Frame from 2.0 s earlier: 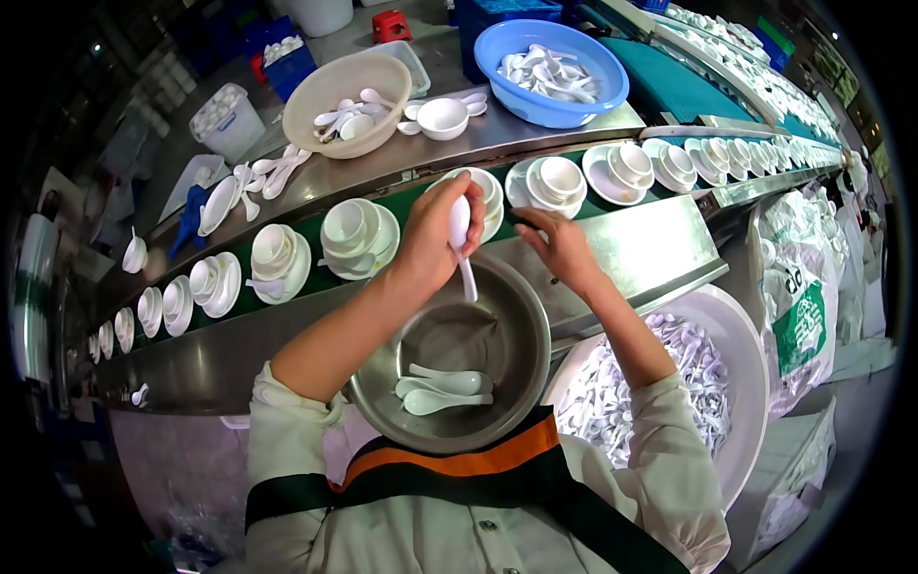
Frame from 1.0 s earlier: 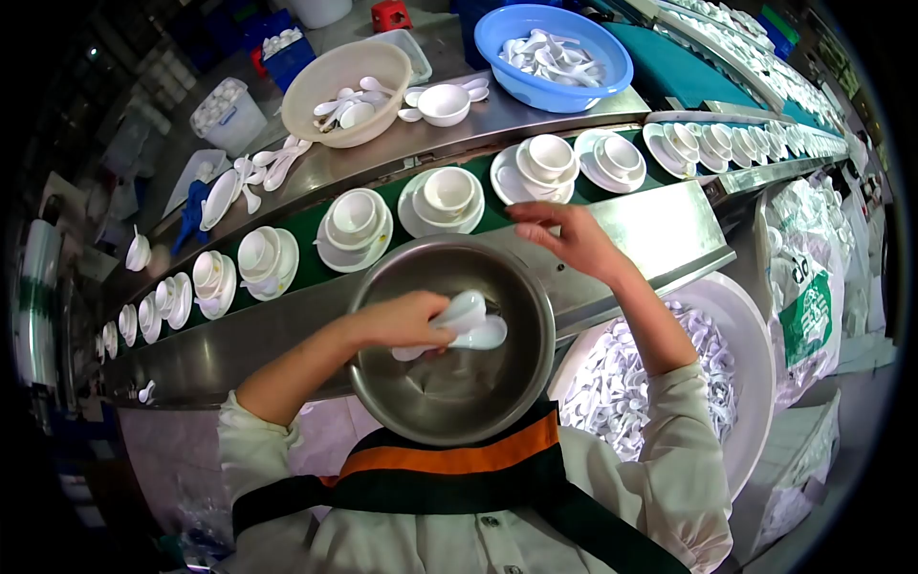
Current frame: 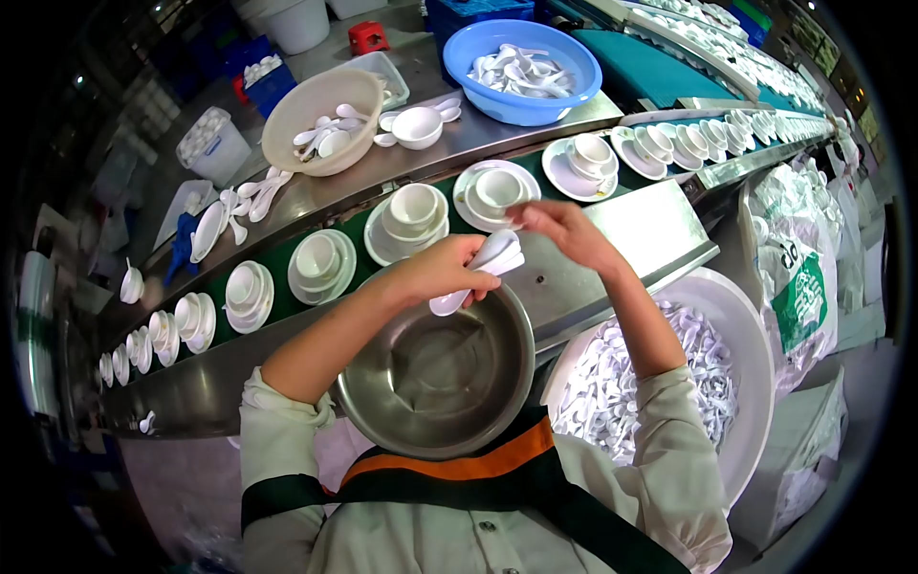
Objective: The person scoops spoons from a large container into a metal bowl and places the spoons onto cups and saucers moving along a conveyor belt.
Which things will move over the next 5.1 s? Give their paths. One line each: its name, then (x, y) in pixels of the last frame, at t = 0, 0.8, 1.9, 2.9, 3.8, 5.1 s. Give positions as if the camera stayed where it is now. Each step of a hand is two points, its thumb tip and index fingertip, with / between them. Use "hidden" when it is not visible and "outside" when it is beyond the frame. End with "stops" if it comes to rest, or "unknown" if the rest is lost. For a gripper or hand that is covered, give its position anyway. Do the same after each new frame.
round metal bowl: (435, 362) (435, 362) (435, 362) (621, 395) (653, 416) (377, 444)
bunch of white spoons: (480, 267) (487, 220) hidden hidden hidden hidden
left hand: (497, 285)/(498, 271) (487, 191)/(495, 193) (357, 282)/(355, 268) (592, 387)/(594, 353) (636, 395)/(628, 400) (313, 454)/(329, 447)
right hand: (525, 218)/(512, 213) (505, 227)/(494, 223) (587, 196)/(586, 191) (633, 456)/(637, 460) (649, 415)/(661, 411) (507, 297)/(503, 284)

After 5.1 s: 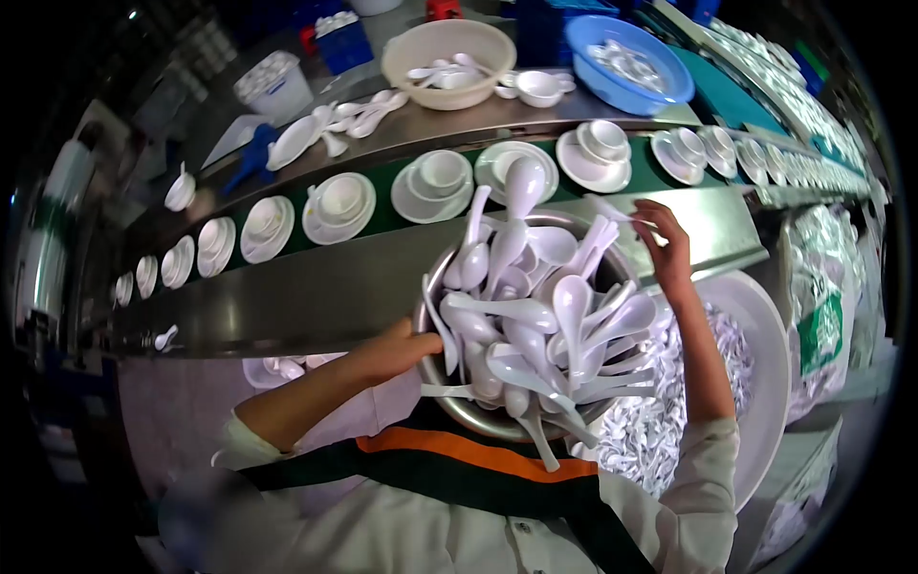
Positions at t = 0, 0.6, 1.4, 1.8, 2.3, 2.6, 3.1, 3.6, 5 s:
round metal bowl: (531, 327) (382, 314) (376, 300) stops
white soup spoon: hidden hidden (337, 258) (303, 225) (366, 199) hidden hidden hidden hidden
white soup spoon: hidden hidden hidden (403, 230) (482, 186) hidden hidden hidden hidden
white soup spoon: hidden hidden hidden hidden (401, 229) (391, 227) (395, 211) (403, 187) hidden
white soup spoon: hidden hidden hidden hidden hidden hidden (446, 271) (527, 186) hidden
left hand: (442, 346)/(456, 342) (331, 330)/(343, 324) (341, 240)/(354, 235) (294, 211)/(307, 212) (358, 185)/(361, 200) (366, 191)/(378, 213) (386, 192)/(402, 206) (398, 184)/(404, 189) (447, 242)/(443, 225)
right hand: (635, 228)/(637, 217) (339, 197)/(347, 198) (404, 202)/(402, 192) (441, 219)/(438, 205) (501, 196)/(516, 186) (431, 258)/(436, 241) (466, 252)/(463, 237) (551, 180)/(554, 182) (459, 221)/(456, 207)

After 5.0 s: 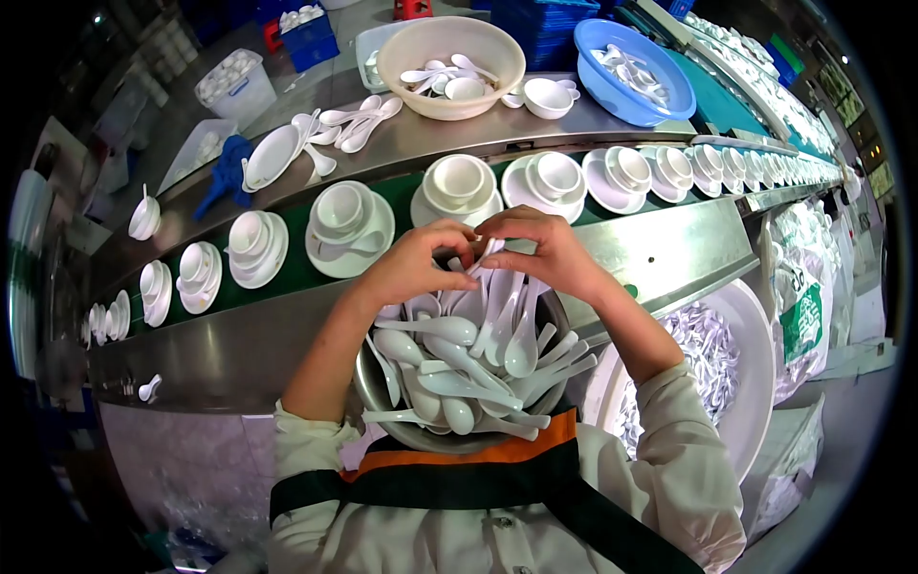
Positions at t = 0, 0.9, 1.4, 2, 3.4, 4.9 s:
white soup spoon: (486, 258) (539, 208) (483, 220) hidden hidden hidden
white soup spoon: hidden hidden (493, 268) (468, 251) hidden hidden
white soup spoon: hidden hidden hidden hidden (507, 279) (556, 190)
left hand: (470, 293)/(463, 270) (415, 215)/(413, 210) (486, 281)/(478, 268) (479, 207)/(471, 210) (431, 210)/(427, 222) (486, 223)/(485, 213)
right hand: (490, 268)/(483, 249) (570, 205)/(585, 215) (554, 289)/(557, 273) (558, 217)/(558, 216) (513, 251)/(509, 238) (578, 210)/(586, 207)

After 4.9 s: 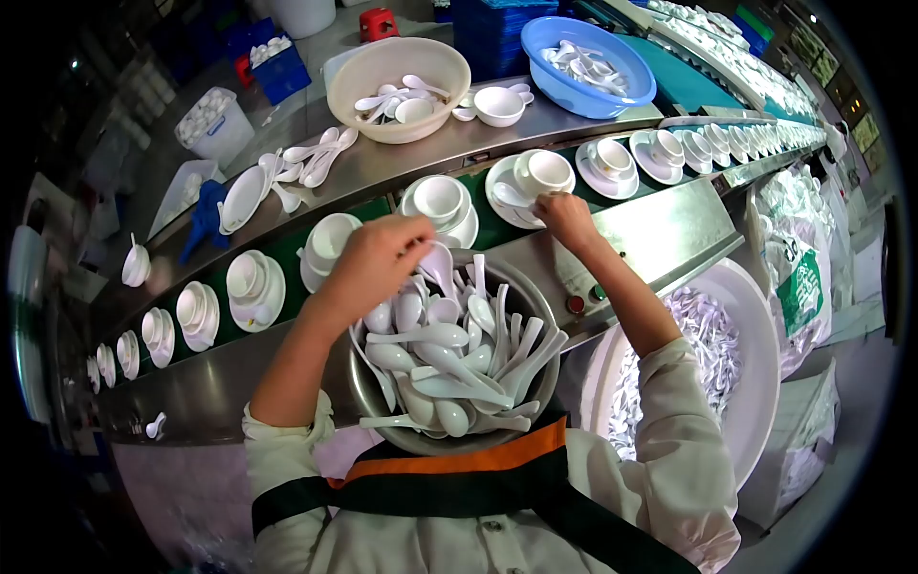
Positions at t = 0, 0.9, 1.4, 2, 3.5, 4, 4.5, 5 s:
white soup spoon: (436, 264) (488, 207) (519, 194) (479, 214) hidden hidden hidden hidden
white soup spoon: hidden (587, 314) (630, 245) (586, 200) hidden hidden hidden hidden
left hand: (427, 250)/(426, 241) (459, 215)/(462, 209) (491, 201)/(490, 193) (462, 209)/(456, 212) (473, 206)/(467, 216) (570, 309)/(578, 283) (585, 249)/(577, 248) (586, 251)/(572, 254)
right hand: (540, 215)/(549, 211) (610, 301)/(607, 278) (660, 200)/(658, 192) (601, 188)/(600, 180) (616, 206)/(607, 192) (651, 263)/(648, 254) (594, 200)/(598, 191) (635, 215)/(624, 209)

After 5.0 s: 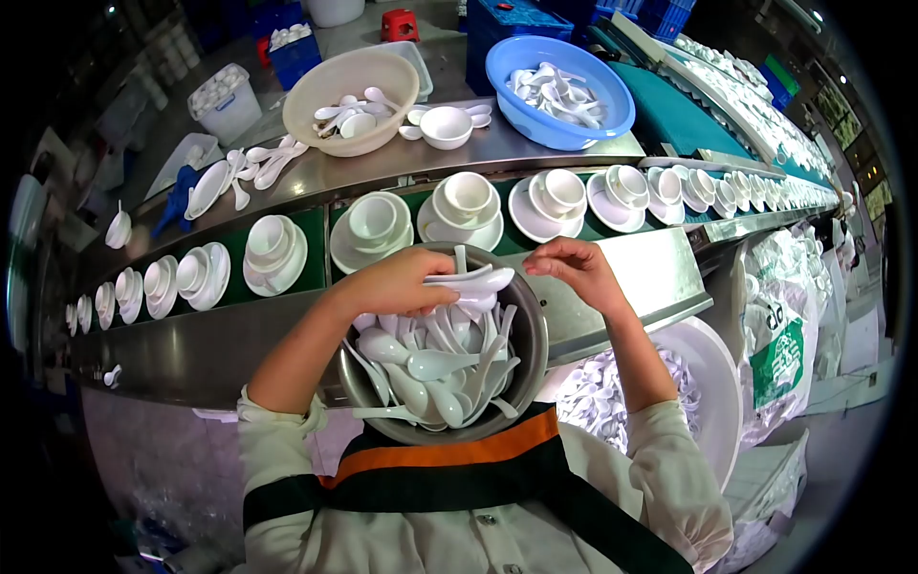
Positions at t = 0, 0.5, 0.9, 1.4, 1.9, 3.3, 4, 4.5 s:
bunch of white spoons: (473, 283) (466, 286) (464, 229) (470, 213) hidden hidden hidden hidden
white soup spoon: hidden hidden hidden hidden hidden (363, 306) (410, 188) (426, 196)
left hand: (457, 302)/(446, 301) (452, 300)/(439, 301) (466, 248)/(458, 254) (469, 198)/(476, 206) (470, 379)/(463, 360) (402, 273)/(416, 267) (380, 194)/(388, 177) (410, 205)/(418, 199)
right hand: (539, 268)/(531, 258) (516, 247)/(522, 241) (508, 246)/(493, 230) (500, 225)/(490, 217) (530, 226)/(542, 229) (468, 319)/(458, 288) (499, 231)/(505, 221) (525, 268)/(524, 254)

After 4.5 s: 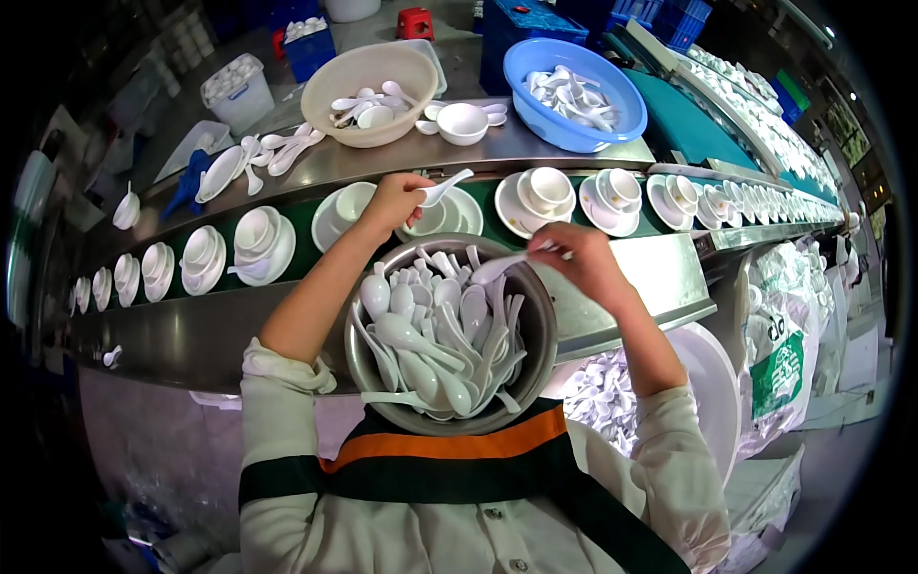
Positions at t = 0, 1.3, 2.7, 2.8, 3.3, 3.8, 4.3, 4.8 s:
white soup spoon: hidden (503, 333) (516, 211) (560, 203) (549, 227) hidden hidden hidden
white soup spoon: hidden hidden hidden (441, 183) (349, 249) (331, 198) (448, 204) hidden
left hand: (426, 196)/(433, 191) (454, 287)/(468, 269) (488, 193)/(487, 188) (450, 194)/(444, 183) (333, 227)/(336, 225) (299, 193)/(305, 184) (427, 192)/(430, 188) (431, 198)/(433, 187)
right hand: (537, 261)/(537, 247) (551, 336)/(542, 327) (554, 224)/(544, 220) (584, 217)/(580, 215) (553, 229)/(560, 219) (501, 314)/(476, 304) (614, 244)/(623, 245) (534, 245)/(539, 218)

